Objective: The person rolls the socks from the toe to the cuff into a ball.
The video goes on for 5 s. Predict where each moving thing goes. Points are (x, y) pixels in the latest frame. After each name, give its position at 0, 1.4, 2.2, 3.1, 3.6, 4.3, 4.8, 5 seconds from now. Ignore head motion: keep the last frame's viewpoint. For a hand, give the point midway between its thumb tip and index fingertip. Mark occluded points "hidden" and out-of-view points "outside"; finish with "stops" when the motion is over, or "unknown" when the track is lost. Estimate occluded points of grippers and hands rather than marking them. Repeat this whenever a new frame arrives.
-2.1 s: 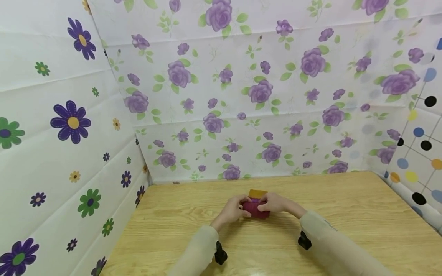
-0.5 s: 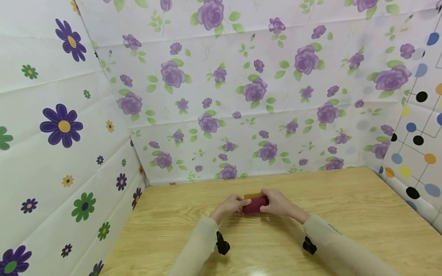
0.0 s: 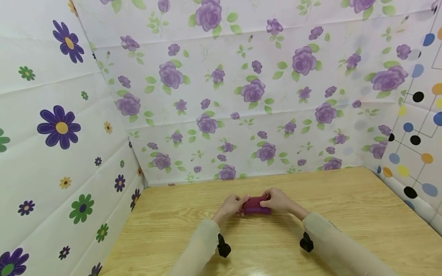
purple and mustard yellow socks: (257, 205) (254, 200) (254, 204) (259, 199) (255, 197) stops
left hand: (244, 200) (247, 192) (248, 198) (251, 198) (249, 192) stops
right hand: (257, 201) (255, 192) (255, 206) (254, 200) (252, 193) stops

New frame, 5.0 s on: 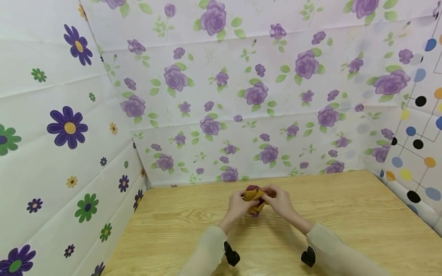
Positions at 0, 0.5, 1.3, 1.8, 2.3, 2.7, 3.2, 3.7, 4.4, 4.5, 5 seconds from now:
purple and mustard yellow socks: (255, 199) (259, 203) (267, 204) (264, 209) (261, 207) (253, 190) (246, 185) (256, 189) (260, 196) (261, 197) (254, 199)
left hand: (253, 195) (253, 201) (263, 202) (260, 202) (256, 197) (245, 182) (239, 177) (249, 186) (258, 192) (258, 193) (254, 192)
right hand: (257, 192) (261, 189) (262, 195) (262, 191) (265, 188) (265, 183) (250, 200) (258, 187) (263, 193) (264, 194) (255, 190)

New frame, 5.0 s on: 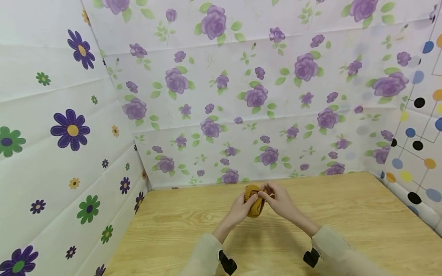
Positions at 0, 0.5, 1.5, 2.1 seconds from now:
purple and mustard yellow socks: (254, 200) (252, 200) (247, 193) (254, 198)
left hand: (254, 193) (250, 195) (246, 189) (253, 196)

